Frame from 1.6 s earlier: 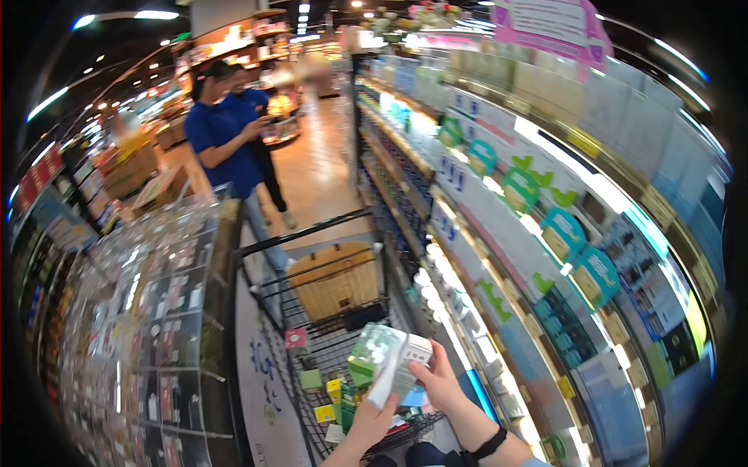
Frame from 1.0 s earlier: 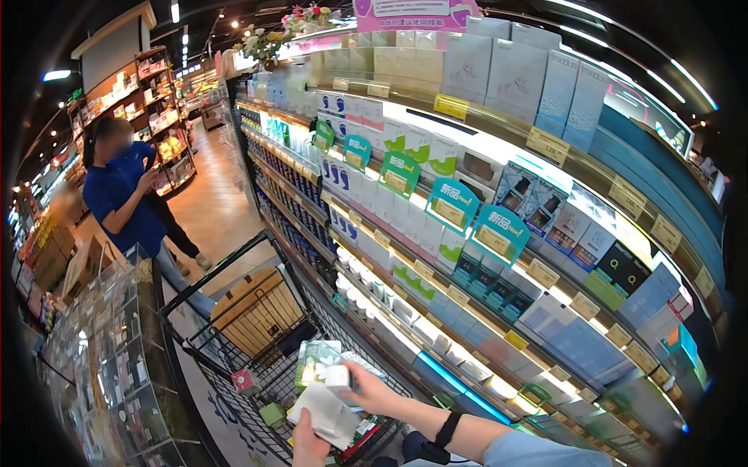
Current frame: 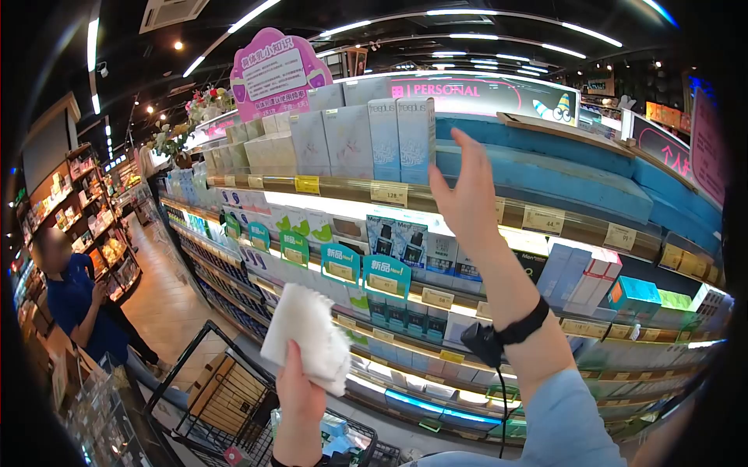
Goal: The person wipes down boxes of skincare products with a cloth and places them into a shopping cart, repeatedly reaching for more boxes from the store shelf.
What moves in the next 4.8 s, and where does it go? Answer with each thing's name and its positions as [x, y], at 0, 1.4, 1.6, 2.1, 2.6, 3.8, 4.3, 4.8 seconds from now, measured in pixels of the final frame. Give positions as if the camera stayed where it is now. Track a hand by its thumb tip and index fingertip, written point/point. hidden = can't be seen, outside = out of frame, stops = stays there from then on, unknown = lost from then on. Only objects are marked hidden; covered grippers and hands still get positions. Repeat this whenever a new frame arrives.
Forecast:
white cloth: [306, 339] [224, 462] outside [217, 460] [238, 447] outside [234, 458] [231, 450]
blue and white skincare box: [415, 141] [261, 459] outside [257, 456] [264, 439] [250, 438] [251, 438] [262, 447]
left hand: [289, 342]/[298, 327] outside/[220, 461] outside outside/[217, 460] [260, 466]/[239, 448] outside/[248, 457] outside/[242, 458] [252, 464]/[238, 448]
right hand: [436, 168]/[457, 134] outside/[254, 452] outside/[255, 461] outside/[254, 450] [252, 439]/[251, 428] [257, 452]/[242, 423] [253, 446]/[239, 425] [252, 442]/[242, 430]

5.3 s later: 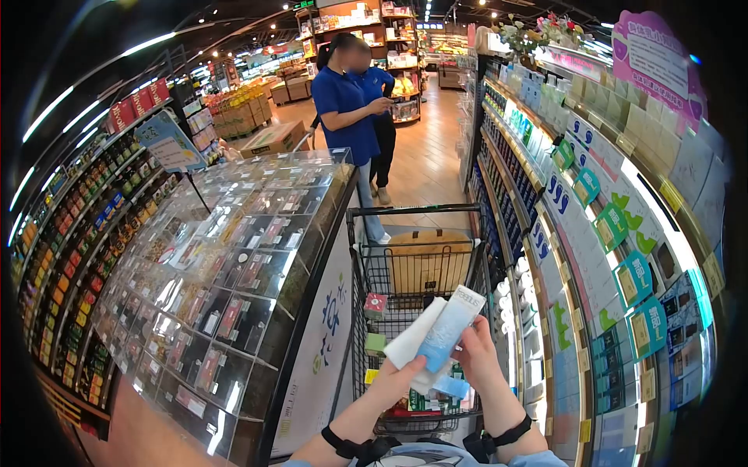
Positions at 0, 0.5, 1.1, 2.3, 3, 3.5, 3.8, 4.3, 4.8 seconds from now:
white cloth: [414, 339] [416, 370] [449, 337] [394, 340] [415, 338] [396, 316] [426, 339] [406, 340] [439, 334]
blue and white skincare box: [450, 329] [452, 335] [464, 333] [441, 343] [443, 347] [416, 358] [446, 330] [439, 331] [455, 343]
left hand: [422, 359]/[422, 339] [411, 355]/[426, 352] [447, 370]/[445, 337] [382, 337]/[397, 336] [418, 356]/[414, 337] [392, 334]/[406, 330] [427, 359]/[426, 336] [408, 353]/[412, 336] [430, 361]/[440, 329]
right hand: [464, 328]/[465, 315] [469, 336]/[467, 308] [476, 323]/[468, 310] [436, 356]/[453, 327] [441, 354]/[457, 331] [418, 364]/[431, 338] [447, 332]/[462, 313] [453, 332]/[463, 317] [434, 347]/[437, 335]

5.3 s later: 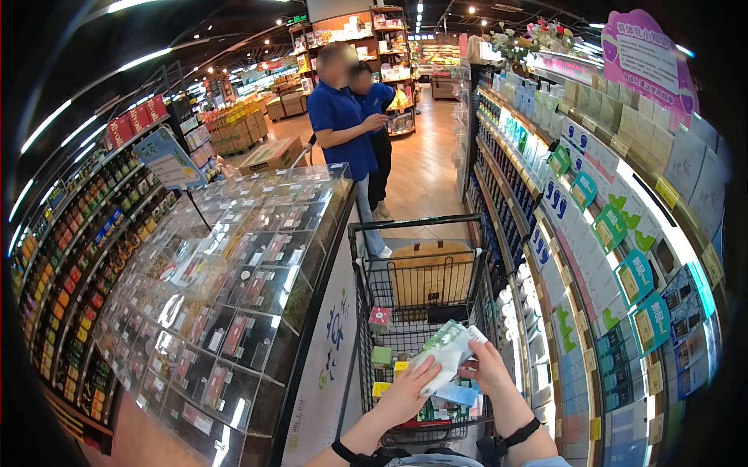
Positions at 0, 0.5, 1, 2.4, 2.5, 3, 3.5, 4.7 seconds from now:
white cloth: [442, 362] [444, 370] [511, 317] [487, 311] [466, 320] [434, 348] [459, 351] [443, 357]
blue and white skincare box: [467, 348] [458, 376] hidden hidden hidden hidden hidden hidden
blue and white skincare box: hidden hidden hidden [495, 332] [477, 340] [447, 366] [467, 359] [474, 339]
left hand: [427, 393]/[439, 364] [439, 382]/[437, 384] [509, 327]/[510, 318] [473, 347]/[487, 308] [457, 352]/[464, 317] [427, 378]/[432, 351] [455, 387]/[458, 354] [452, 380]/[450, 361]
right hand: [473, 342]/[468, 342] [462, 359]/[477, 370] [630, 310]/[643, 295] [489, 346]/[501, 313] [471, 355]/[481, 323] [440, 365]/[450, 338] [460, 359]/[464, 339] [485, 339]/[485, 335]

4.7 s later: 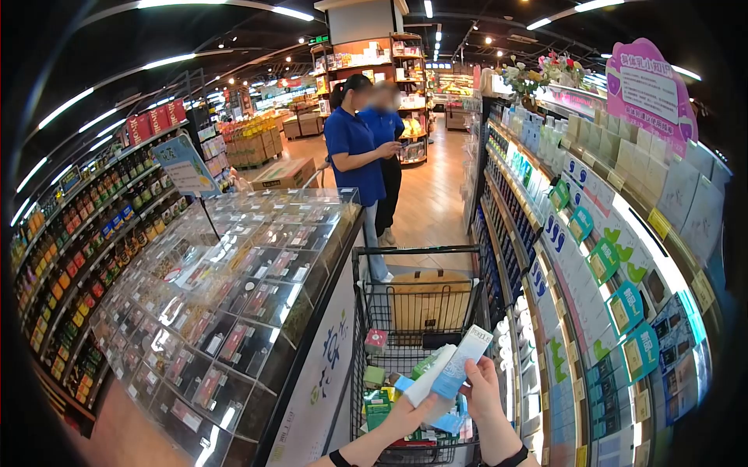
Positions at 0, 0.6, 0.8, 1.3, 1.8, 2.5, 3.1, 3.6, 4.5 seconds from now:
white cloth: [429, 376] [413, 387] [415, 390] [419, 392] [418, 368] [442, 373] [432, 399] [441, 400] [436, 363]
blue and white skincare box: [462, 362] [454, 372] [454, 373] [458, 373] [451, 377] [454, 376] [471, 369] [470, 376] [465, 358]
left hand: [436, 398]/[436, 380] [414, 384]/[425, 379] [414, 384]/[430, 380] [406, 382]/[426, 383] [411, 387]/[412, 382] [442, 398]/[444, 372] [432, 408]/[434, 395] [429, 386]/[447, 383] [443, 382]/[441, 367]
right hand: [471, 361]/[471, 358] [462, 377]/[471, 356] [458, 381]/[469, 356] [451, 390]/[472, 360] [450, 382]/[466, 365] [449, 381]/[457, 372] [466, 374]/[475, 360] [460, 393]/[472, 363] [470, 357]/[474, 349]

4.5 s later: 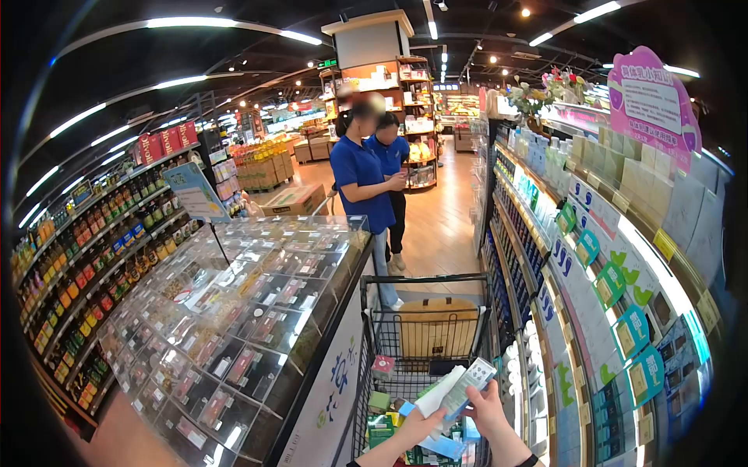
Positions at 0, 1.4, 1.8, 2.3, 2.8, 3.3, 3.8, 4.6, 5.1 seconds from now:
white cloth: [438, 393] [451, 412] [410, 426] [404, 425] [413, 412] [488, 374] [567, 365] [461, 328] [448, 368]
blue and white skincare box: [466, 389] [466, 390] [444, 401] [447, 425] [448, 430] hidden hidden hidden hidden
wide pale gray skincare box: [706, 231] [706, 231] [706, 231] [706, 231] [706, 231] [706, 231] [712, 237] [556, 321] [463, 386]
left hand: [445, 411]/[443, 397] [445, 432]/[453, 409] [403, 411]/[417, 414] [395, 413]/[408, 415] [407, 400]/[417, 402] [476, 360]/[488, 360] [558, 351]/[565, 354] [459, 346]/[462, 332] [446, 394]/[448, 362]
right hand: [471, 387]/[477, 380] [480, 377]/[469, 377] [453, 396]/[458, 387] [439, 422]/[462, 407] [460, 413]/[471, 404] [662, 321]/[674, 303] unknown

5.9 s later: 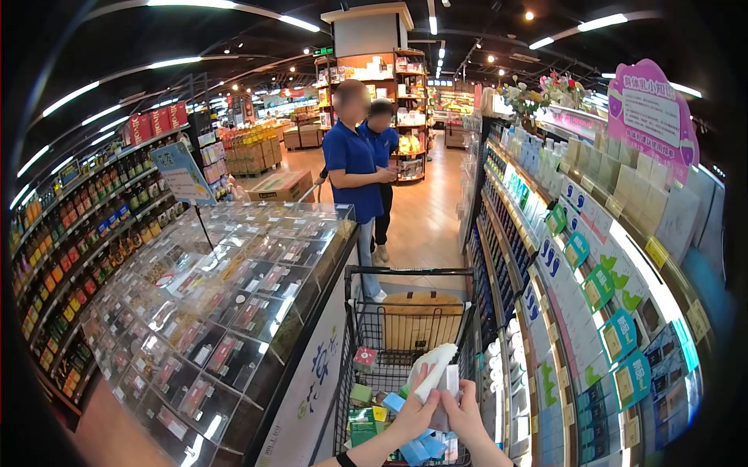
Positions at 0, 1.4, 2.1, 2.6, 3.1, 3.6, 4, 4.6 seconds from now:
white cloth: [432, 370] [421, 415] [412, 388] [401, 410] [413, 432] [421, 423] [401, 396] [423, 381]
left hand: [439, 392]/[435, 368] [410, 397]/[430, 396] [412, 398]/[416, 392] [404, 403]/[410, 397] [419, 420]/[433, 419] [406, 405]/[422, 407] [392, 394]/[405, 394] [417, 395]/[415, 375]
right hand: [439, 396]/[456, 385] [435, 407]/[453, 383] [448, 406]/[453, 386] [461, 403]/[457, 385] [446, 416]/[450, 384] [433, 424]/[460, 386] [448, 407]/[477, 379] [431, 415]/[455, 383]

